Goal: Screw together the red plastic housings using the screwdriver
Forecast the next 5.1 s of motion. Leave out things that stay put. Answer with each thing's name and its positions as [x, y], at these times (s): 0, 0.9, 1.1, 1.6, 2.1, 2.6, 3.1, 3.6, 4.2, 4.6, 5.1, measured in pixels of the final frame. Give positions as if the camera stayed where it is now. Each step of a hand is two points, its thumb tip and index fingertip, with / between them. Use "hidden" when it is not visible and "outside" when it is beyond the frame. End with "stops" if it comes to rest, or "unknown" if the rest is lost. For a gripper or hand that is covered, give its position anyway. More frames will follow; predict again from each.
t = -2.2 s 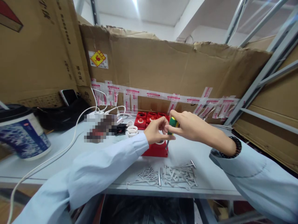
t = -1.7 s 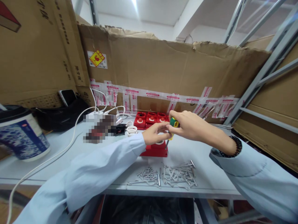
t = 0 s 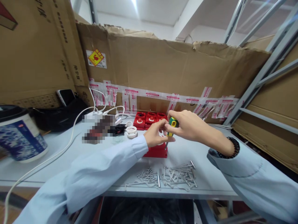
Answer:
green and yellow screwdriver: [170, 130] [172, 124] [175, 115] [173, 119] [173, 119] [172, 123] [169, 123] stops
left hand: [175, 141]/[171, 131] [169, 146]/[166, 142] [161, 150]/[161, 150] [152, 160]/[158, 154] [154, 155]/[158, 135] [154, 156]/[159, 135] [154, 155]/[159, 135] [153, 156]/[159, 136] [154, 155]/[159, 135] [154, 156]/[159, 136] [155, 155]/[159, 133]
right hand: [168, 125]/[173, 124] [173, 121]/[169, 109] [178, 105]/[179, 98] [172, 111]/[174, 106] [174, 112]/[176, 108] [172, 116]/[175, 114] [165, 117]/[173, 117] [167, 114]/[172, 115] [167, 124]/[166, 118] [168, 124]/[165, 116] [172, 122]/[166, 114]

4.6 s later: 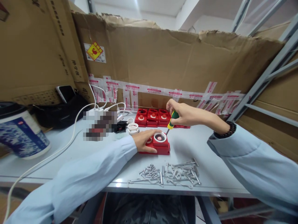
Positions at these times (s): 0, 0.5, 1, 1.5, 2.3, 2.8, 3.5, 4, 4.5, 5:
green and yellow screwdriver: [171, 123] [172, 122] [172, 120] [171, 121] [170, 121] [170, 120] [171, 121] [173, 121] [179, 115] [185, 114]
left hand: [156, 153]/[162, 133] [158, 152]/[161, 130] [176, 125]/[170, 119] [174, 127]/[174, 123] [173, 127]/[172, 124] [173, 128]/[170, 122] [174, 126]/[173, 122] [169, 139]/[167, 135] [165, 135]/[166, 135] [166, 136]/[168, 135]
right hand: [172, 121]/[168, 112] [176, 119]/[169, 110] [168, 111]/[170, 110] [168, 115]/[167, 110] [170, 117]/[169, 114] [169, 115]/[172, 112] [170, 114]/[170, 110] [171, 119]/[169, 108] [178, 108]/[178, 96] [183, 106]/[184, 93]

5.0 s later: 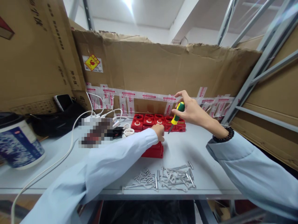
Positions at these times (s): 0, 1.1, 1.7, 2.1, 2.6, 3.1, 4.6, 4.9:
green and yellow screwdriver: [176, 118] [164, 118] [147, 125] stops
red plastic housing with white rings: [151, 151] [151, 151] [157, 148] [157, 148] [157, 148] [157, 148] [154, 143] [153, 141]
left hand: [161, 140]/[163, 138] [143, 146]/[144, 134] [152, 157]/[150, 139] [152, 158]/[149, 144] [151, 158]/[148, 145] [152, 158]/[148, 145] [152, 132]/[151, 130] [152, 131]/[146, 127]
right hand: [174, 111]/[175, 98] [162, 108]/[163, 100] [144, 116]/[142, 110] [146, 116]/[144, 109] [147, 115]/[146, 108] [145, 113]/[149, 113] [144, 125]/[152, 119] [145, 123]/[145, 116]

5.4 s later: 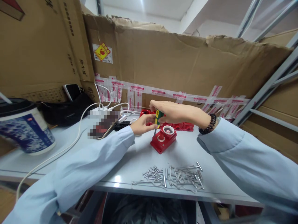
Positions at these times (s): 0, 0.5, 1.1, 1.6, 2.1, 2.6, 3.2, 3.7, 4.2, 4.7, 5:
green and yellow screwdriver: [157, 122] [158, 121] [160, 122] [158, 120] [158, 120] [159, 120] [159, 120] [164, 109] [172, 115] [170, 128] [171, 129]
left hand: [162, 129]/[163, 123] [163, 127]/[162, 123] [166, 128]/[161, 120] [164, 127]/[163, 122] [163, 128]/[157, 120] [160, 133]/[161, 126] [157, 137]/[154, 137] [157, 133]/[154, 133] [163, 174]/[158, 168] [162, 147]/[167, 131] [161, 145]/[167, 132]
right hand: [162, 120]/[154, 113] [157, 118]/[160, 114] [158, 115]/[158, 110] [160, 121]/[155, 112] [158, 118]/[156, 108] [158, 120]/[155, 107] [157, 118]/[158, 108] [163, 103]/[167, 90] [170, 108]/[174, 96] [169, 123]/[169, 114] [171, 124]/[172, 117]

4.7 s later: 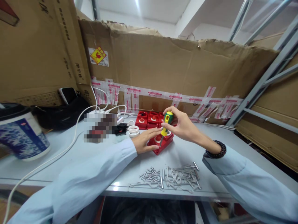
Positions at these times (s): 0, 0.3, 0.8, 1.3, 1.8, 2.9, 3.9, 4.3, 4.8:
right hand: [164, 123]/[164, 115] [166, 125]/[167, 118] [164, 124]/[168, 120] [167, 124]/[171, 122] [169, 124]/[171, 123] [162, 123]/[172, 124] [163, 125]/[170, 122] [163, 124]/[165, 120] [163, 121]/[165, 118]

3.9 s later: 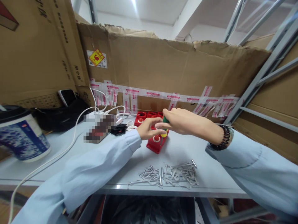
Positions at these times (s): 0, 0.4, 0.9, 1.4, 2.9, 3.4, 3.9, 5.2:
green and yellow screwdriver: [164, 130] [164, 129] [165, 129] [165, 129] [167, 127] [168, 127] [166, 127] [171, 121]
left hand: [167, 133]/[166, 128] [167, 133]/[167, 129] [164, 137]/[167, 132] [165, 143]/[163, 140] [167, 140]/[165, 134] [167, 140]/[165, 134] [166, 139]/[166, 132] [165, 143]/[164, 141]
right hand: [161, 124]/[167, 121] [161, 124]/[163, 120] [160, 120]/[162, 117] [163, 125]/[164, 121] [169, 125]/[164, 121] [164, 122]/[164, 118] [163, 121]/[163, 117] [172, 118]/[174, 114]

